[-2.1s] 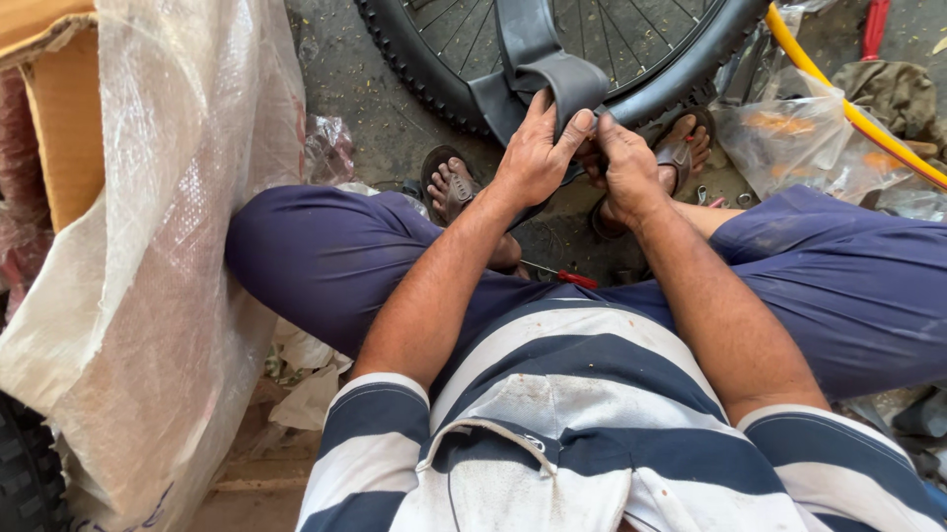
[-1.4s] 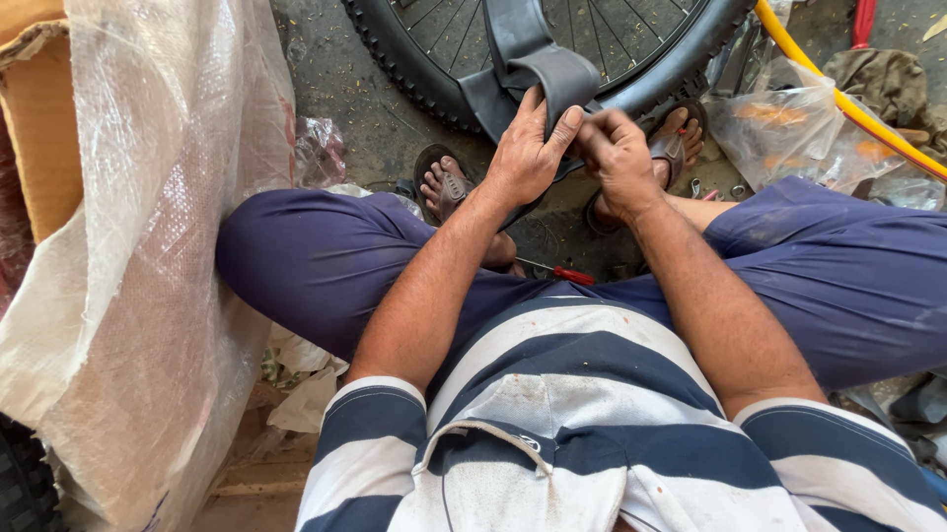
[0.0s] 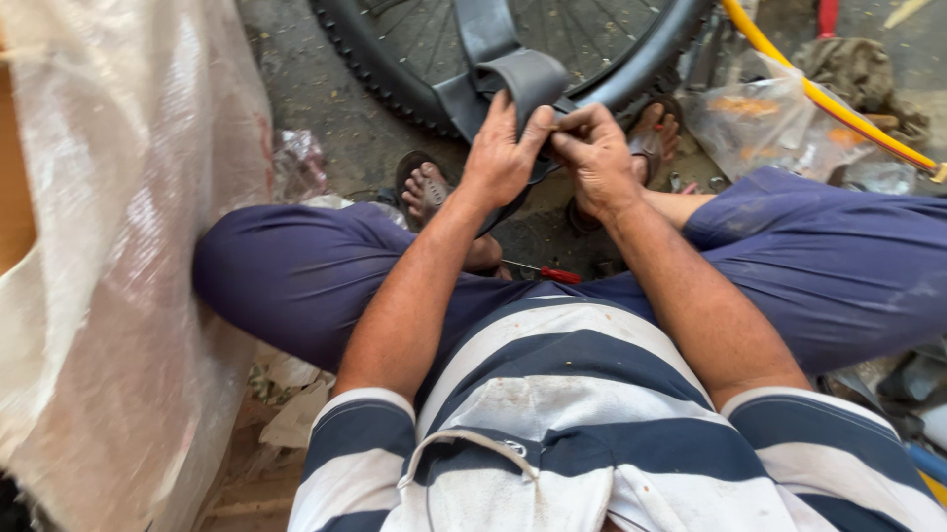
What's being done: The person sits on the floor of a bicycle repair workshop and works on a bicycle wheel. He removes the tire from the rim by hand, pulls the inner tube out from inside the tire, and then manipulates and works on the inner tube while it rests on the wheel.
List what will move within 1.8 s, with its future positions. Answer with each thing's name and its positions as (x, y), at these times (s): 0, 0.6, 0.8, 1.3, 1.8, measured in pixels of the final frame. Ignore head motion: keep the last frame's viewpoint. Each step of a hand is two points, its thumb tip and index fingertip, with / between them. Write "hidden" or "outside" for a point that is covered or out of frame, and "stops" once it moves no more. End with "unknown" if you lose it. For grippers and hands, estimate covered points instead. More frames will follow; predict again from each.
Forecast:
left hand: (546, 111)/(540, 91) (543, 113)/(536, 94) (542, 111)/(532, 88) (539, 102)/(529, 84) (529, 81)/(536, 94)
right hand: (559, 124)/(562, 122) (553, 125)/(555, 123) (558, 122)/(546, 127) (557, 118)/(552, 118) (646, 118)/(648, 111)

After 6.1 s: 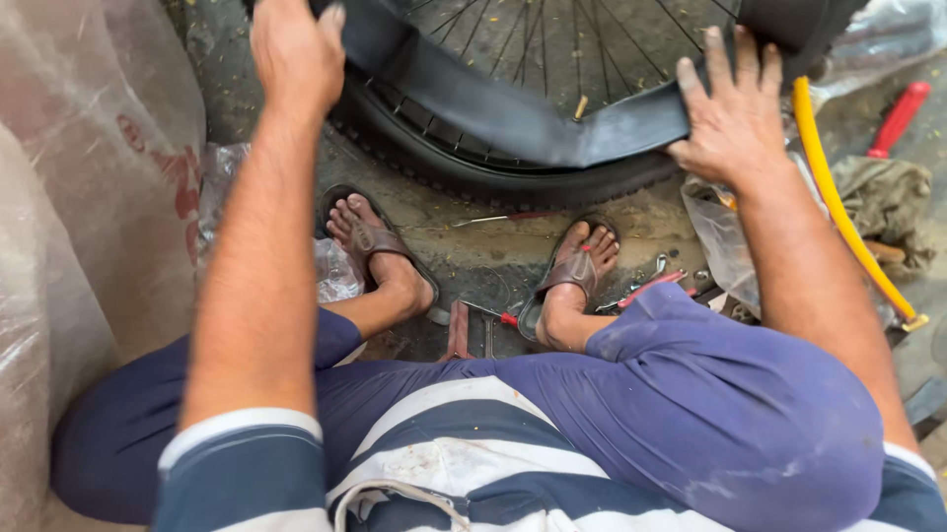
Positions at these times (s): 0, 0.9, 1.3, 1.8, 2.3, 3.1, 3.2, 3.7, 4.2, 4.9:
black rubber inner tube: (540, 136) (558, 175) (559, 177) (461, 146) (464, 157) (472, 183) (472, 181) (472, 184) (477, 186) (478, 189)
spoked bicycle wheel with knobby tire: (555, 59) (550, 80) (548, 90) (555, 107) (547, 110) (544, 128) (546, 128) (550, 132) (550, 141) (562, 141)
right hand: (669, 148)/(679, 62) (598, 187)/(577, 165) (599, 236)/(587, 177) (601, 230)/(599, 203) (601, 227)/(603, 222) (600, 243)/(605, 237) (598, 238)/(603, 238) (591, 243)/(593, 239) (597, 254)/(600, 243) (596, 242)/(598, 239)

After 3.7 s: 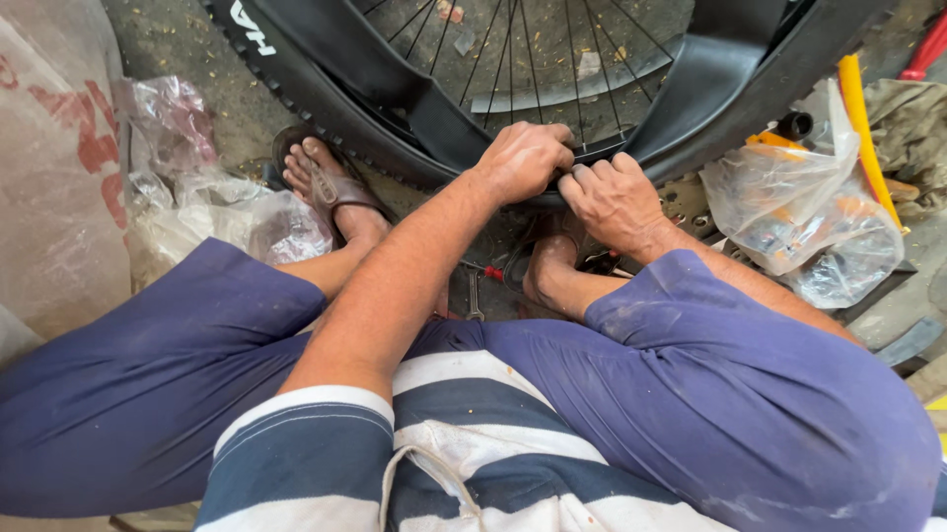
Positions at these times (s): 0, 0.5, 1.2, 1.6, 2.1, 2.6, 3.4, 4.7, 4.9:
black rubber inner tube: (444, 129) (451, 131) (451, 135) (449, 131) (456, 134) (448, 127) outside (373, 81) (393, 72)
spoked bicycle wheel with knobby tire: (533, 64) (533, 75) (547, 74) (549, 75) (546, 79) (545, 72) outside (490, 86) (506, 53)
left hand: (561, 165)/(571, 168) (558, 158)/(566, 142) (557, 141)/(559, 134) (547, 152)/(553, 130) (563, 144)/(563, 135) (554, 164)/(560, 134) (479, 202)/(484, 154) (473, 155)/(471, 154) (478, 153)/(475, 153)
right hand: (579, 195)/(581, 190) (586, 207)/(589, 194) (584, 194)/(586, 191) (585, 192)/(589, 194) (591, 188)/(593, 185) (590, 179)/(593, 173) (666, 239)/(676, 232) (527, 90)/(530, 70) (500, 117)/(501, 103)

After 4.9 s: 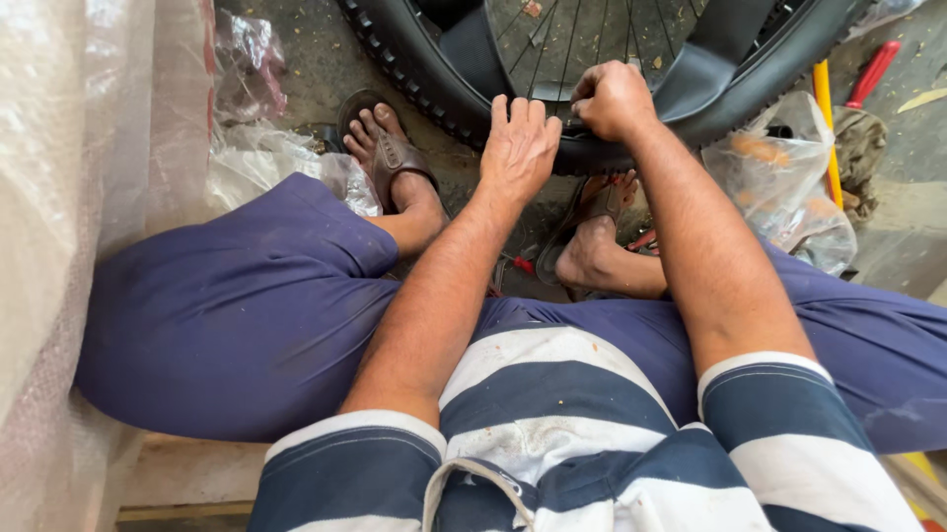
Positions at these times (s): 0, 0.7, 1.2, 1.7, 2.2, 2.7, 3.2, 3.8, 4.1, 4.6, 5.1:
black rubber inner tube: (476, 52) (476, 55) (475, 55) (472, 57) (465, 61) (466, 70) (466, 72) (468, 76) (467, 75) stops
left hand: (547, 131)/(543, 132) (542, 135)/(541, 134) (542, 134)/(541, 131) (539, 134)/(536, 134) (530, 144)/(533, 134) (536, 118)/(538, 93) (541, 110)/(542, 93) (548, 123)/(545, 96) (552, 112)/(548, 88) (550, 110)/(559, 81) (549, 109)/(557, 90)
right hand: (566, 103)/(566, 92) (566, 123)/(566, 114) (551, 115)/(561, 99) (556, 138)/(557, 90) (547, 142)/(563, 89) (559, 139)/(561, 95) (559, 128)/(562, 101) (577, 128)/(582, 120) (569, 120)/(570, 103) (564, 134)/(569, 98) (567, 113)/(565, 97)

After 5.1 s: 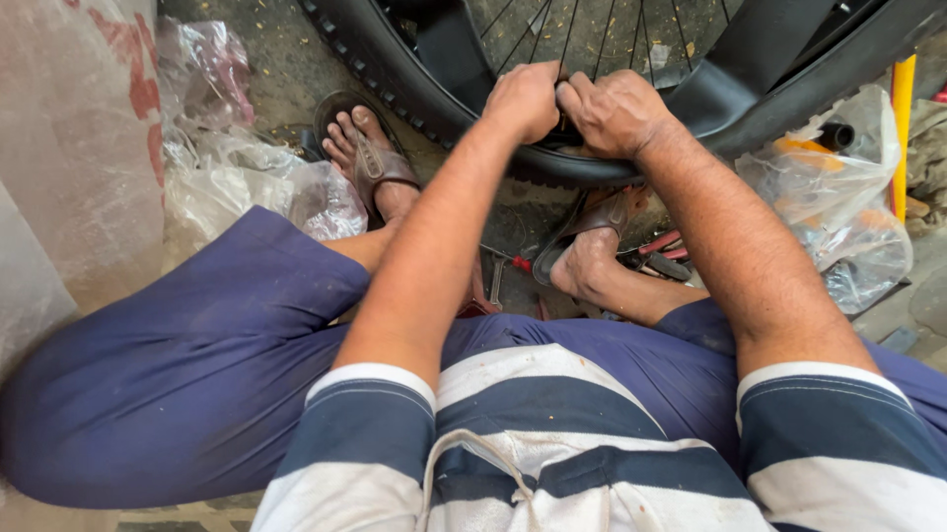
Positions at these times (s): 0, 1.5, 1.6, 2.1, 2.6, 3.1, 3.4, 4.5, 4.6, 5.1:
black rubber inner tube: (454, 58) (456, 49) (458, 54) (461, 50) (458, 49) (454, 52) (455, 53) (454, 55) (457, 54) (581, 120)
spoked bicycle wheel with knobby tire: (604, 41) outside outside outside outside (612, 13) (609, 18) (604, 26) (606, 21) (577, 28)
left hand: (553, 103)/(564, 79) (567, 95)/(559, 76) (572, 89)/(560, 74) (571, 92)/(566, 68) (567, 98)/(571, 67) (554, 101)/(556, 67) (552, 101)/(551, 71) (554, 106)/(556, 75) (551, 109)/(552, 75) (461, 22)/(458, 18)
right hand: (572, 110)/(571, 92) (564, 105)/(562, 87) (561, 107)/(561, 89) (567, 102)/(566, 86) (570, 106)/(570, 91) (570, 112)/(565, 92) (568, 110)/(565, 91) (570, 109)/(564, 88) (570, 111)/(564, 90) (684, 31)/outside

